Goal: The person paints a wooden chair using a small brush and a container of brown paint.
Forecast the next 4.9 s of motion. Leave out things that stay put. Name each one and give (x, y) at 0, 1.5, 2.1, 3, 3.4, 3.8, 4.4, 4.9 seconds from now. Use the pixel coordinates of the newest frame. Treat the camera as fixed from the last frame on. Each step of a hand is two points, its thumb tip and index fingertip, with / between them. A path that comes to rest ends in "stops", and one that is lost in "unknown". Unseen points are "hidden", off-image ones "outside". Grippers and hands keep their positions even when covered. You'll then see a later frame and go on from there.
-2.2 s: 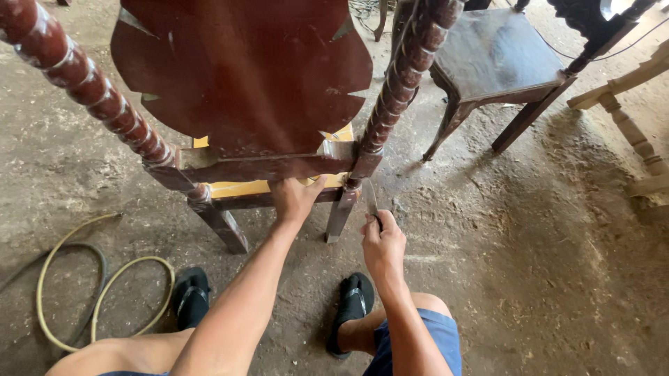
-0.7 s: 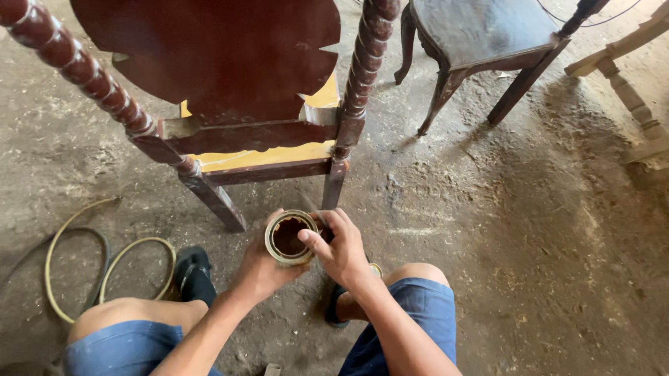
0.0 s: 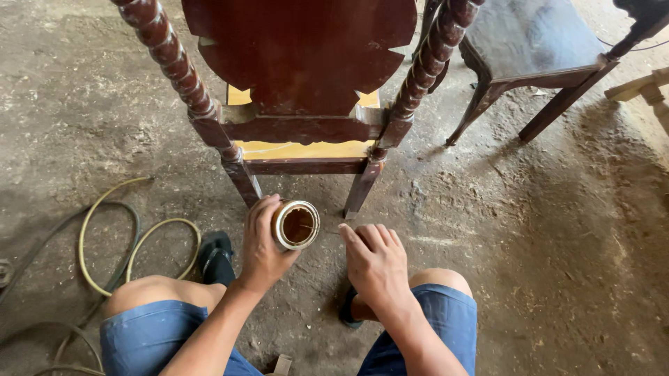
small open paint can: (296, 226) (227, 182) (236, 185) (241, 183) (241, 183) (238, 181) (232, 182) (230, 181)
small knife-like applicator: (334, 232) (320, 179) (317, 162) (314, 161) (310, 165) (321, 158) (292, 157) (294, 157)
left hand: (304, 239)/(275, 200) (245, 203)/(202, 166) (250, 204)/(212, 168) (254, 203)/(217, 166) (254, 203)/(216, 166) (252, 203)/(214, 165) (250, 202)/(210, 168) (248, 201)/(206, 167)
right hand: (350, 243)/(342, 225) (333, 194)/(327, 181) (330, 173)/(324, 166) (324, 168)/(320, 163) (324, 173)/(320, 166) (330, 166)/(327, 159) (302, 166)/(298, 158) (301, 165)/(297, 158)

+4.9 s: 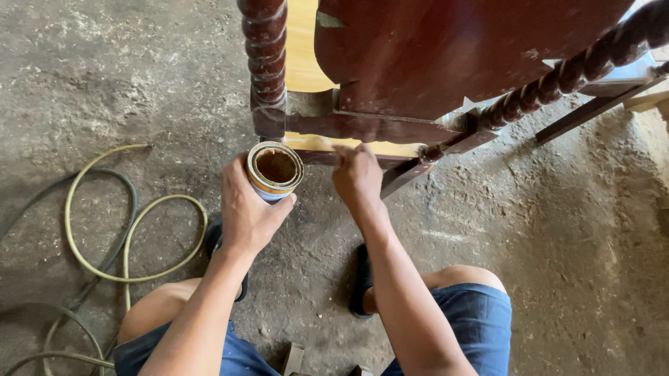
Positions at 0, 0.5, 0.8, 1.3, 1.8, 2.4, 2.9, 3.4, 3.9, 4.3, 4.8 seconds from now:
small knife-like applicator: (331, 146) (332, 142) (317, 138) (315, 140) (308, 144) (335, 143) (315, 141) (317, 140) (336, 143) (314, 147) (313, 148)
right hand: (339, 156)/(334, 147) (336, 151)/(334, 143) (324, 150)/(323, 141) (324, 147)/(318, 140) (322, 151)/(322, 148) (335, 149)/(335, 142) (331, 151)/(325, 139) (329, 156)/(325, 141) (337, 149)/(338, 144) (333, 160)/(328, 151) (323, 170)/(321, 153)

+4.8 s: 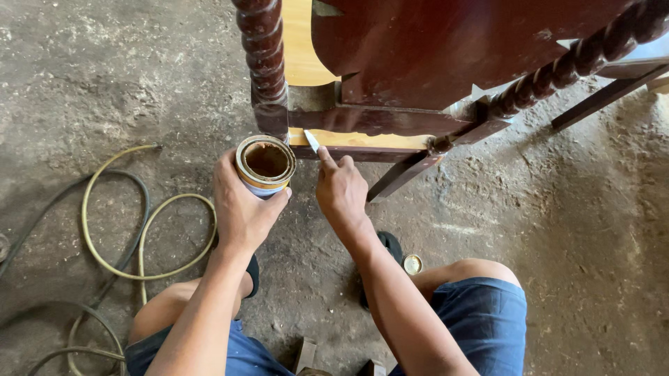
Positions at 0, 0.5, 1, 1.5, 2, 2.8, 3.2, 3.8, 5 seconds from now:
small open paint can: (266, 165) (264, 164) (263, 165) (259, 165) (264, 167) (363, 179) (421, 256) (477, 250) (450, 236)
small knife-like applicator: (314, 143) (326, 145) (303, 144) (309, 149) (304, 141) (497, 213) (443, 234) (485, 229) (458, 203)
round metal can lid: (412, 264) (412, 264) (412, 264) (412, 264) (412, 264) (412, 264) (412, 264) (406, 280) (335, 258)
left hand: (287, 188)/(240, 150) (286, 188)/(240, 150) (286, 189)/(239, 150) (282, 187)/(236, 149) (286, 190)/(241, 153) (366, 207)/(350, 156) (430, 279)/(416, 231) (413, 296)/(407, 258) (342, 261)/(328, 259)
right hand: (324, 165)/(321, 148) (332, 161)/(329, 149) (314, 170)/(311, 150) (323, 170)/(317, 151) (311, 156)/(311, 153) (508, 243)/(507, 226) (430, 282)/(446, 232) (469, 264)/(497, 239) (443, 245)/(473, 213)

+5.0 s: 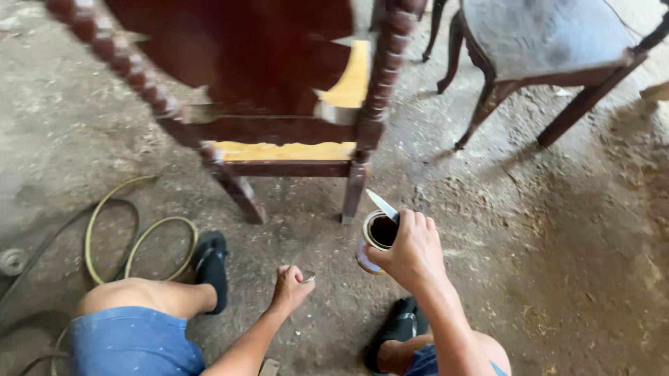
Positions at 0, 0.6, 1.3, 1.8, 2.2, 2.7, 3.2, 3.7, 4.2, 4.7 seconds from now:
small open paint can: (377, 240) (334, 260) (334, 279) hidden hidden hidden (272, 267) (278, 284) (400, 237) (454, 239)
small knife-like applicator: (384, 207) (343, 219) (332, 239) hidden hidden hidden (266, 234) (287, 251) (417, 208) (467, 222)
round metal can lid: (306, 277) (229, 268) (107, 354) hidden outside outside outside outside (344, 217) (498, 78)
left hand: (312, 280)/(299, 278) (256, 279)/(226, 242) (146, 354)/(83, 341) unknown
right hand: (370, 250)/(400, 217) (327, 261)/(355, 235) (326, 286)/(350, 260) unknown

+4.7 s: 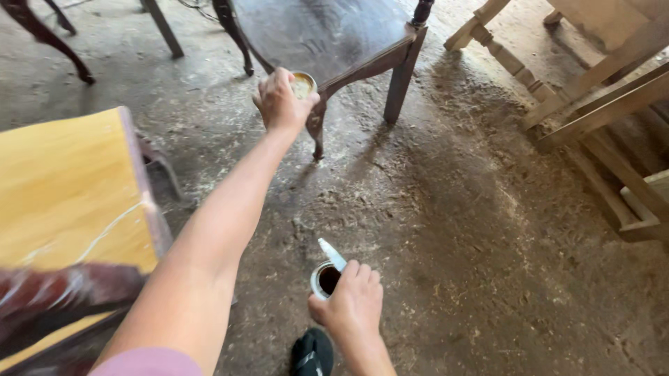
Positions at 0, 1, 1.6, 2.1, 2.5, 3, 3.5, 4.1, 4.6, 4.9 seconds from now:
small open paint can: (327, 281) outside outside outside outside outside stops
small knife-like applicator: (333, 256) (175, 371) (191, 295) (194, 282) (180, 278) (191, 268) (173, 270) (176, 267) (170, 272) (177, 259)
round metal can lid: (301, 86) (317, 74) stops
left hand: (316, 98)/(291, 80) outside outside/(43, 358) outside outside/(74, 364) outside/(66, 364) outside/(67, 365) outside/(69, 368) outside/(72, 366) outside/(67, 367)
right hand: (317, 297)/(345, 275) outside/(202, 366) (200, 310)/(200, 295) (207, 301)/(207, 281) (190, 304)/(189, 277) (193, 295)/(197, 265) (181, 288)/(184, 263) (178, 283)/(181, 260) (174, 292)/(175, 266) (181, 282)/(180, 261)

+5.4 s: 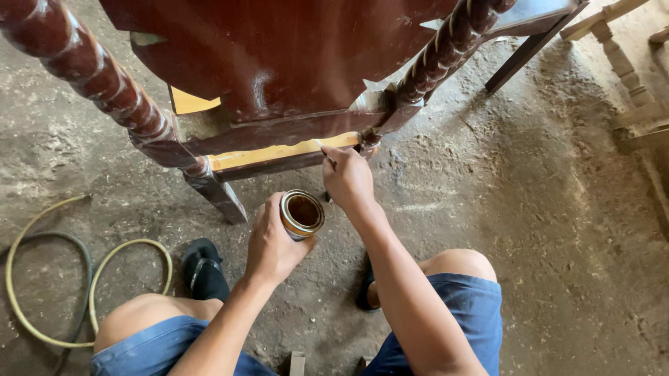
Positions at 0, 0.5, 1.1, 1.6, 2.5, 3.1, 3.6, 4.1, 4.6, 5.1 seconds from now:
small open paint can: (301, 214) (297, 213) (300, 219) (308, 229) (258, 220) (267, 218) (270, 219) (271, 219) (282, 230) (287, 232)
small knife-like applicator: (322, 148) (329, 148) (339, 176) (318, 222) (273, 181) (267, 169) (259, 170) (271, 172) (297, 225) (296, 229)
left hand: (316, 235)/(289, 194) (307, 235)/(280, 193) (311, 241)/(283, 195) (311, 246)/(295, 204) (277, 237)/(233, 216) (283, 240)/(242, 217) (283, 240)/(244, 215) (287, 241)/(246, 213) (287, 248)/(260, 209) (288, 251)/(268, 208)
right hand: (327, 162)/(325, 147) (315, 149)/(315, 140) (353, 200)/(344, 181) (333, 239)/(327, 229) (306, 192)/(287, 179) (292, 178)/(265, 167) (285, 179)/(259, 169) (300, 183)/(278, 168) (322, 229)/(308, 217) (308, 239)/(305, 232)

